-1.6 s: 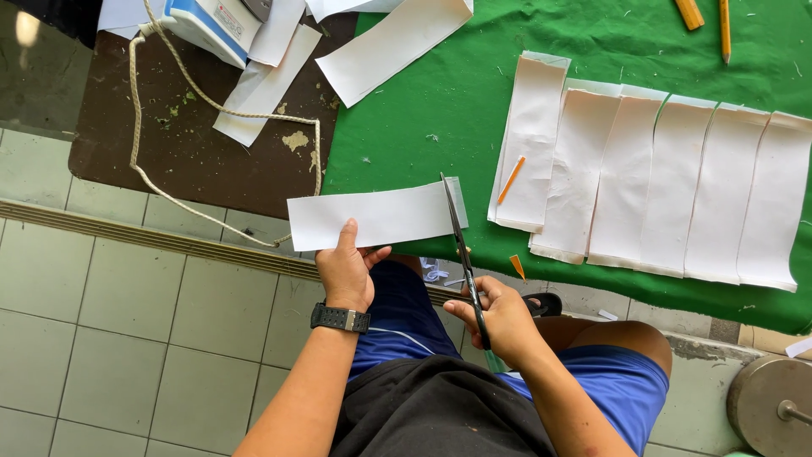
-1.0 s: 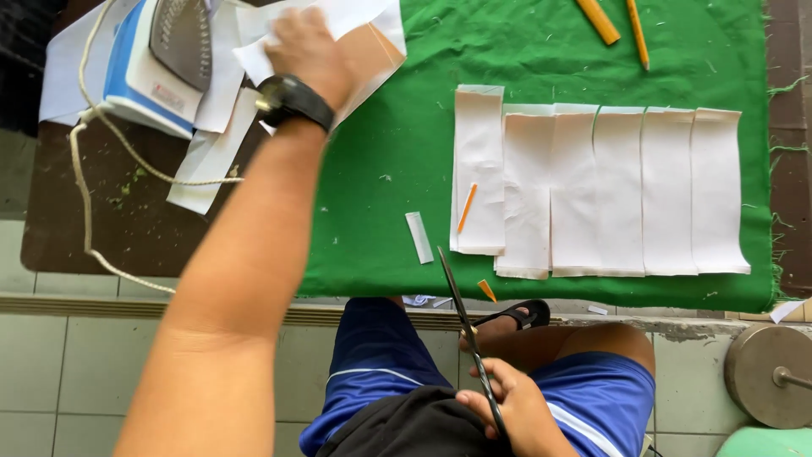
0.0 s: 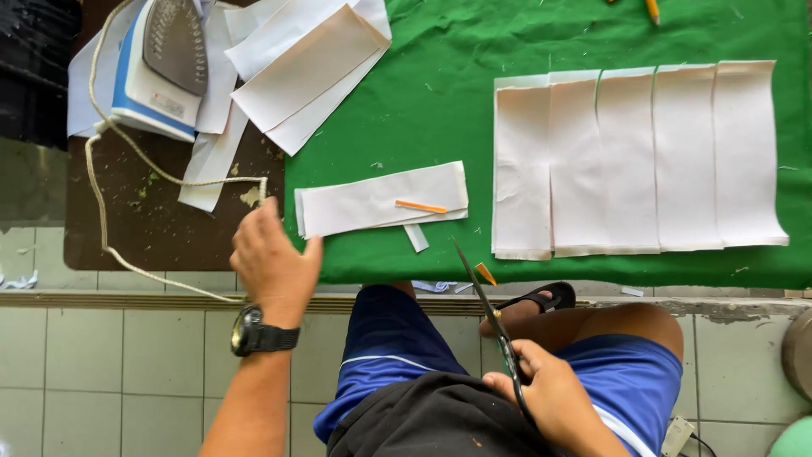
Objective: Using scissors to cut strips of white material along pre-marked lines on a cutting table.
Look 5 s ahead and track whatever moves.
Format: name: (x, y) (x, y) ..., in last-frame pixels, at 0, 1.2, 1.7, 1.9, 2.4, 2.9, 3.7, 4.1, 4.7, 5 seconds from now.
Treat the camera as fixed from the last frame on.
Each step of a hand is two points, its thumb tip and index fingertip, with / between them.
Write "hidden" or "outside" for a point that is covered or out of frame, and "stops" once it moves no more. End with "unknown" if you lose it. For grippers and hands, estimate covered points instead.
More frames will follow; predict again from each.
black scissors: (496, 324) (484, 319) (478, 301) (478, 302) (479, 306) (479, 315) (467, 275) (463, 256) (469, 248) (486, 264)
left hand: (315, 238)/(271, 200) (440, 235)/(433, 172) (449, 225)/(450, 179) (449, 224)/(446, 214) (452, 210)/(452, 219) (425, 197)/(428, 179) (419, 196)/(421, 178) (417, 198)/(422, 179) (423, 197)/(424, 176) (426, 183)/(421, 180)
right hand: (487, 379)/(497, 364) (466, 376)/(480, 363) (458, 353)/(471, 343) (458, 353)/(470, 341) (456, 353)/(469, 341) (457, 369)/(470, 358) (440, 324)/(459, 321) (438, 297)/(455, 290) (450, 292)/(466, 285) (465, 312)/(479, 302)

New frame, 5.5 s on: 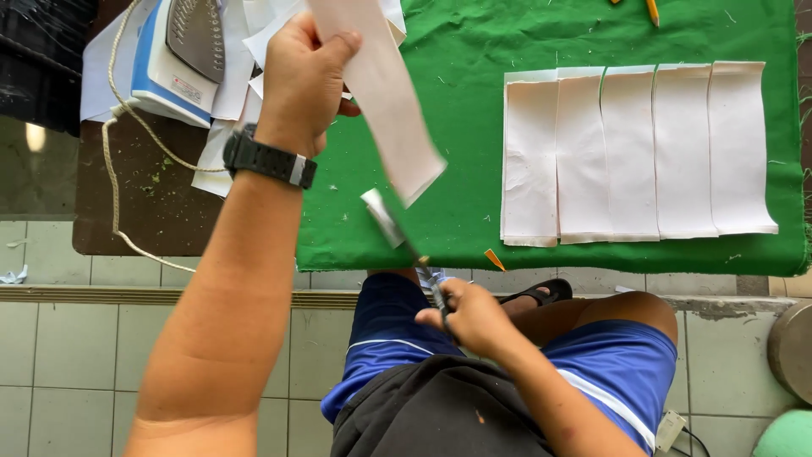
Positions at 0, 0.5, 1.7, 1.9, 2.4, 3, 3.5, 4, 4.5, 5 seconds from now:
black scissors: (422, 267) (489, 316) (465, 253) (464, 255) (462, 248) (516, 304) (571, 341) (563, 331) (552, 323) (510, 303)
white fabric strip: (378, 83) (378, 209) (383, 213) (384, 215) (370, 213) (326, 57) stops
white fabric strip: (530, 160) (530, 160) (530, 160) (530, 160) (530, 160) (530, 160) (528, 169) (528, 172) (474, 159) (400, 177)
left hand: (354, 37)/(352, 30) (335, 220)/(342, 220) (339, 221)/(346, 230) (340, 223)/(344, 229) (331, 220)/(335, 227) (419, 94)/(405, 93) (526, 91)/(525, 82) (543, 95)/(540, 84) (424, 127)/(416, 126) (380, 185)/(368, 151)
right hand: (416, 319)/(436, 307) (476, 371)/(489, 353) (445, 295)/(460, 286) (452, 300)/(463, 290) (446, 294)/(459, 285) (494, 357)/(506, 343) (540, 393)/(551, 379) (534, 382)/(546, 367) (530, 376)/(539, 358) (490, 345)/(501, 336)

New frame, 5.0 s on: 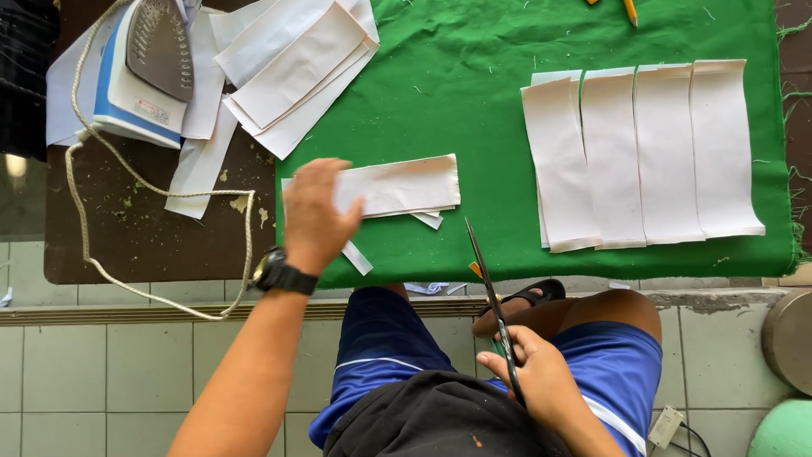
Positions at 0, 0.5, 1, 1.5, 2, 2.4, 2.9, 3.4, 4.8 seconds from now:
black scissors: (499, 315) (480, 307) (462, 269) (461, 251) (458, 235) (456, 237) (511, 262) (437, 258) (498, 270)
white fabric strip: (381, 189) (371, 191) (371, 191) (371, 191) (371, 191) (371, 191) (373, 191) (376, 111) (417, 199)
left hand: (361, 199)/(346, 165) (423, 197)/(423, 175) (422, 198)/(422, 175) (424, 201)/(423, 176) (425, 201)/(423, 176) (425, 201)/(421, 170) (433, 198)/(424, 149) (360, 73)/(370, 66) (371, 212)/(366, 212)
right hand: (479, 359)/(491, 348) (459, 352)/(474, 341) (437, 314)/(453, 307) (435, 293)/(453, 287) (432, 275)/(451, 273) (434, 275)/(451, 271) (483, 310)/(496, 304) (419, 304)/(434, 302) (472, 316)/(487, 309)

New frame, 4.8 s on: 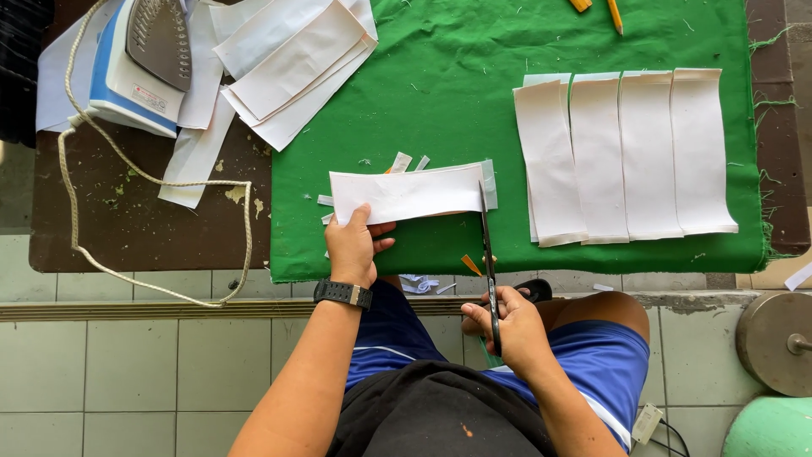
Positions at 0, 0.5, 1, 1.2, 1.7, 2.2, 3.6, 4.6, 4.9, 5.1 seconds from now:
black scissors: (488, 264) (491, 245) (491, 245) (489, 234) (506, 266) (529, 314) (523, 308) (488, 309) (491, 301) (490, 299)
white fabric strip: (411, 194) (413, 193) (413, 193) (413, 194) (337, 130) (294, 62) stops
white fabric strip: (548, 163) (548, 163) (548, 163) (548, 163) (548, 163) (548, 163) (421, 199) (408, 222) stops
left hand: (366, 206)/(360, 206) (366, 206)/(362, 206) (368, 204)/(363, 204) (367, 205)/(362, 205) (305, 139)/(308, 133) (468, 103)/(457, 94) (435, 232)/(461, 193) (432, 252)/(447, 208) stops
right hand: (463, 308)/(478, 302) (466, 282)/(482, 278) (468, 285)/(482, 279) (467, 274)/(483, 270) (485, 315)/(493, 309) (504, 367)/(515, 353) (504, 356)/(513, 348) (466, 356)/(479, 342) (466, 344)/(481, 333) (465, 345)/(482, 337)

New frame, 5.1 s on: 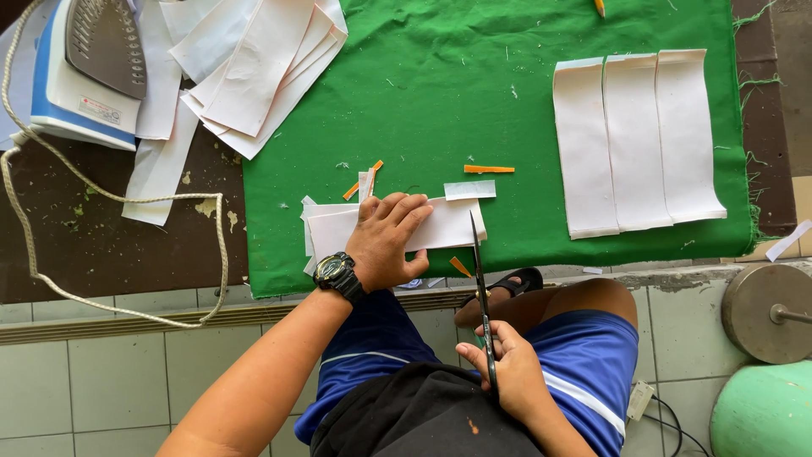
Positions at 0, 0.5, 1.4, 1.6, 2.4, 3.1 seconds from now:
black scissors: (482, 298) (481, 277) (488, 257) (498, 251) (525, 285) (477, 287)
left hand: (422, 254)/(430, 209) (420, 255)/(429, 210) (425, 226)/(428, 191) (430, 216)/(425, 209) (346, 237)/(344, 233) (354, 234)/(349, 228)
right hand: (459, 347)/(476, 338) (456, 326)/(469, 315) (470, 302)/(483, 292) (478, 293)/(490, 285) (503, 331)/(509, 317) (462, 340)/(473, 321)

